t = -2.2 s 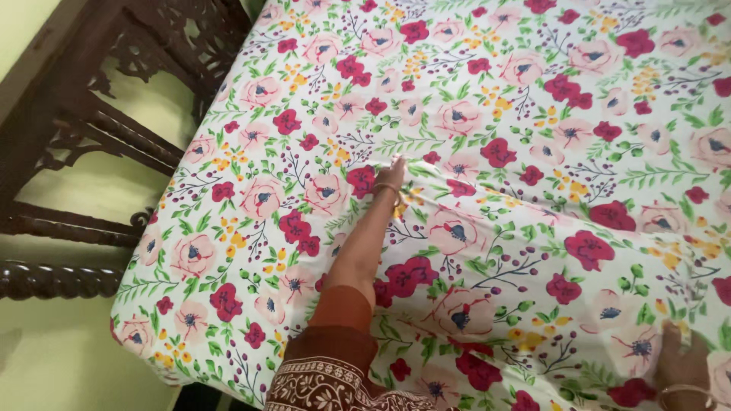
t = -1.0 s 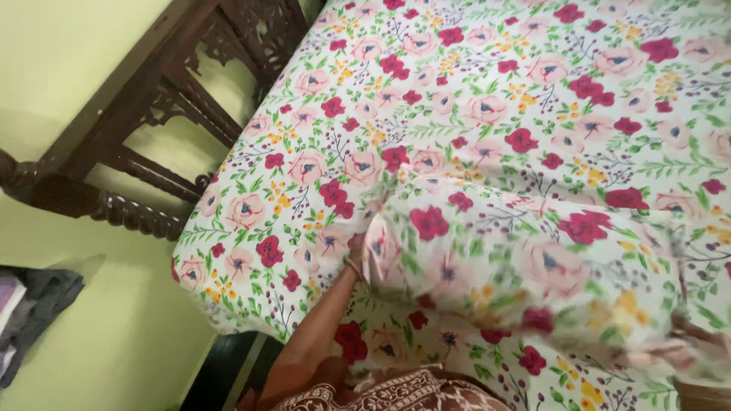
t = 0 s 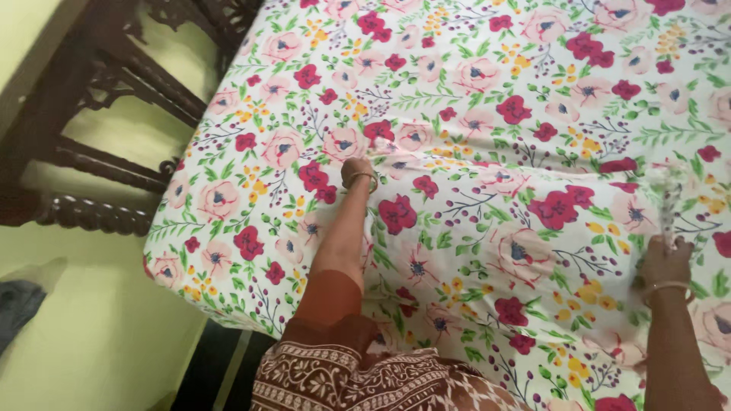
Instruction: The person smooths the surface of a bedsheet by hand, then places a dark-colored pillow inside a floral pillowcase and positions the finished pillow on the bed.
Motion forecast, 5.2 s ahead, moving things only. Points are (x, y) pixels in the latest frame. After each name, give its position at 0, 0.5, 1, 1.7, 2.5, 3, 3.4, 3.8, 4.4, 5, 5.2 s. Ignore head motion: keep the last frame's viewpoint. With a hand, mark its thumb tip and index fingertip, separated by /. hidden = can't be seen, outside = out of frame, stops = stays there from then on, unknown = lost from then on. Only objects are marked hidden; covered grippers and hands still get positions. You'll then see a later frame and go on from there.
pillow in floral pillowcase: (514, 242) (494, 246) (501, 245) (505, 243) (496, 233) (513, 254) (504, 236) (495, 224) (493, 216) (476, 210) (476, 206)
left hand: (365, 151)/(362, 157) (358, 150)/(352, 160) (364, 171)/(360, 188) (361, 225)/(353, 216) (376, 213)/(359, 193) (483, 223)/(483, 199) (398, 202)/(378, 180) (370, 168)/(360, 162) (379, 146)/(388, 156) (348, 170)/(359, 169) (356, 169)/(364, 164)
right hand: (658, 231)/(677, 238) (648, 194)/(657, 204) (674, 202)/(660, 220) (655, 314)/(671, 315) (607, 225)/(651, 226) (377, 294)/(372, 272) (588, 196)/(618, 188) (422, 165)/(441, 149) (374, 173)/(389, 145) (355, 162)/(345, 148) (352, 151)/(347, 151)

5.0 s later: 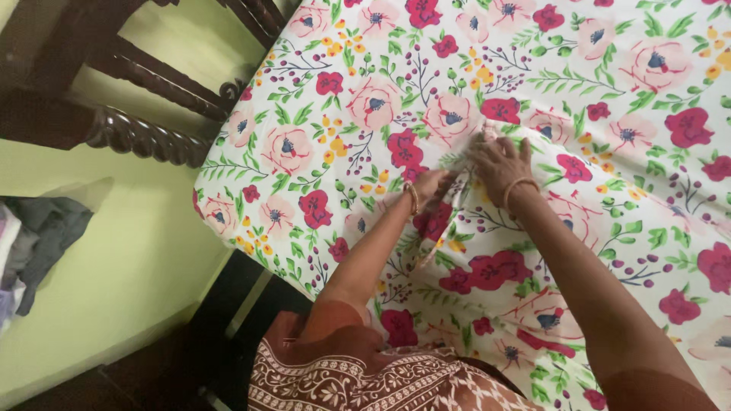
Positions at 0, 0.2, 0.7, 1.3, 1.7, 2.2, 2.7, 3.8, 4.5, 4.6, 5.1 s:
pillow in floral pillowcase: (617, 274) (621, 271) (625, 280) (614, 274) (626, 277) (623, 309) (621, 312) (624, 357) (631, 351) (642, 362) (621, 335)
left hand: (452, 168)/(464, 170) (463, 171)/(472, 166) (477, 130)/(485, 139) (509, 157)/(515, 169) (472, 196)/(471, 194) (442, 257)/(441, 253) (423, 310)/(424, 297) (564, 336)/(568, 296) (529, 264)/(512, 232) (585, 273)/(570, 236) (546, 249)/(540, 216)
right hand: (480, 172)/(472, 151) (483, 160)/(476, 157) (529, 171)/(539, 160) (528, 150)/(536, 139) (513, 137)/(514, 132) (480, 207)/(492, 176) (460, 275)/(455, 249) outside (550, 386)/(578, 351) (539, 389)/(570, 349) outside

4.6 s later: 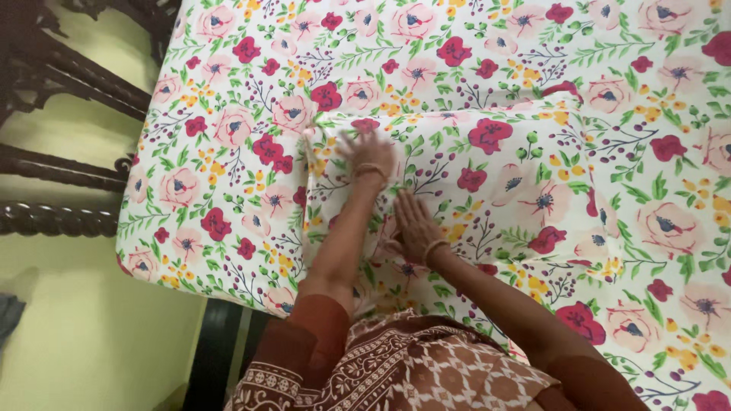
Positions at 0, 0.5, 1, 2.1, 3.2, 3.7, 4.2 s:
pillow in floral pillowcase: (451, 185) (449, 180) (455, 173) (466, 146) (469, 151) (457, 136) (460, 154)
left hand: (395, 143)/(376, 123) (361, 138)/(351, 118) (384, 110)/(373, 98) (359, 155)/(341, 144) (384, 103)/(376, 85) (415, 72)/(414, 61) (339, 107)/(328, 90)
right hand: (388, 238)/(397, 198) (576, 131)/(580, 133) (509, 114)/(513, 107) (594, 186)/(601, 181) (499, 109)/(511, 94) (434, 79)/(433, 71) (570, 150)/(580, 149)

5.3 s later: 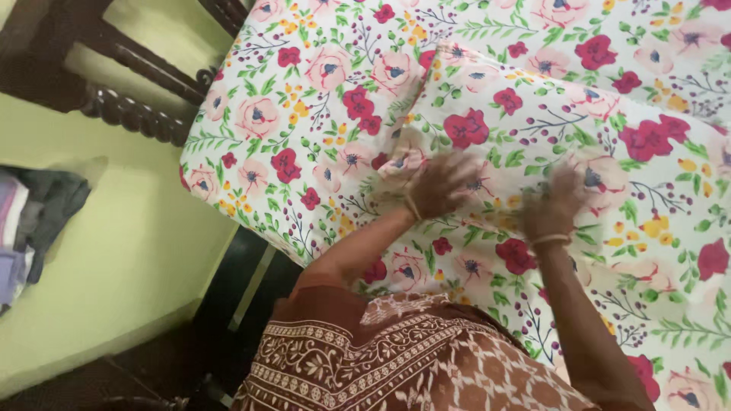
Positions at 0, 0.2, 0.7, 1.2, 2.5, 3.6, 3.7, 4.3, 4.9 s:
pillow in floral pillowcase: (571, 171) (566, 181) (577, 178) (581, 171) (646, 131) (561, 168) (551, 182) (553, 151) (555, 145)
left hand: (462, 195)/(467, 174) (479, 204)/(491, 174) (547, 144)/(551, 110) (513, 65)/(500, 50) (357, 51)/(388, 66) (386, 125)/(380, 121) (360, 104)/(357, 106) (421, 36)/(408, 41) (511, 47)/(479, 38)
right hand: (531, 208)/(546, 192) (528, 216)/(544, 189) (584, 172)/(604, 148) outside outside (688, 286)/(682, 310) (674, 300)/(674, 323) (544, 159)/(576, 133) (488, 121)/(495, 91)

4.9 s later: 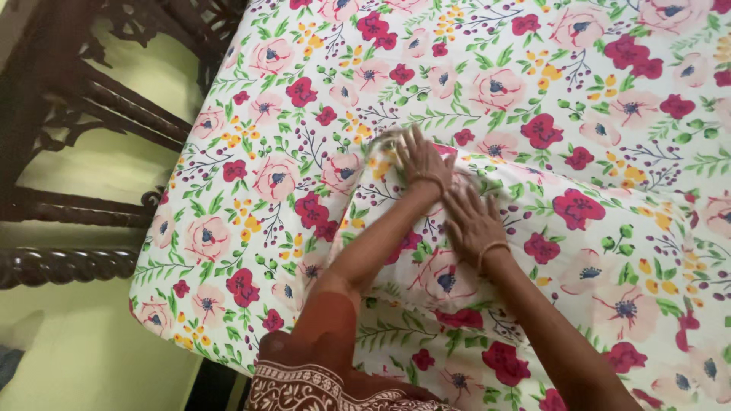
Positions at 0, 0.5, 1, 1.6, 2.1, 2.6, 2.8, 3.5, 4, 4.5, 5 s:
pillow in floral pillowcase: (514, 245) (514, 255) (508, 286) (499, 282) (525, 279) (515, 259) (515, 258) (559, 237) (529, 298) (528, 286) (535, 286)
left hand: (451, 150)/(419, 141) (394, 178)/(375, 157) (414, 286)/(405, 254) (408, 319)/(398, 279) (492, 304)/(496, 274) (489, 227)/(483, 201) (485, 205)/(479, 179) (331, 142)/(349, 151) (371, 250)/(373, 249) (417, 282)/(409, 252) (486, 234)/(476, 203)
right hand: (443, 226)/(444, 195) (666, 265)/(689, 256) (596, 331)/(627, 305) (524, 375)/(556, 331) (563, 317)/(581, 289) (561, 250)/(570, 232) (534, 218)/(543, 199) outside (721, 358)/(692, 347) (635, 343)/(666, 326) (564, 248)/(575, 227)

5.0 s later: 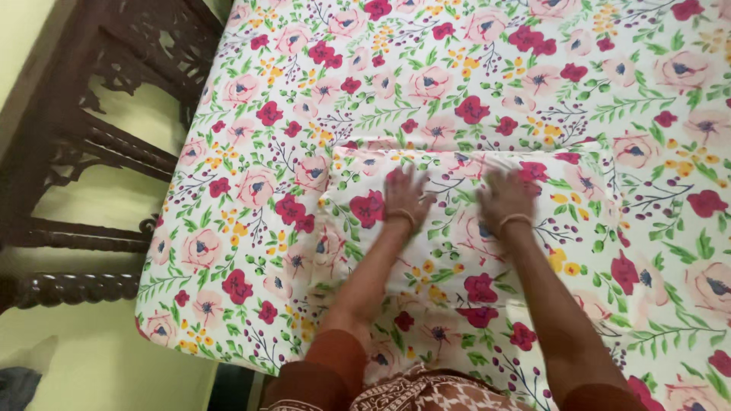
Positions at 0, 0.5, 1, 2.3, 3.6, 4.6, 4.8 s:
pillow in floral pillowcase: (474, 226) (469, 225) (460, 222) (478, 242) (481, 235) (448, 249) (444, 243)
left hand: (428, 191)/(417, 168) (431, 162)/(424, 148) (348, 163)/(321, 170) (395, 239)/(384, 214) (358, 180)/(340, 178) (449, 270)/(439, 240) (418, 240)/(412, 213)
right hand: (489, 190)/(497, 173) (459, 173)/(459, 161) (582, 173)/(610, 184) (560, 255)/(582, 232) (585, 184)/(608, 183) (479, 297)/(473, 268) (436, 244)/(428, 216)

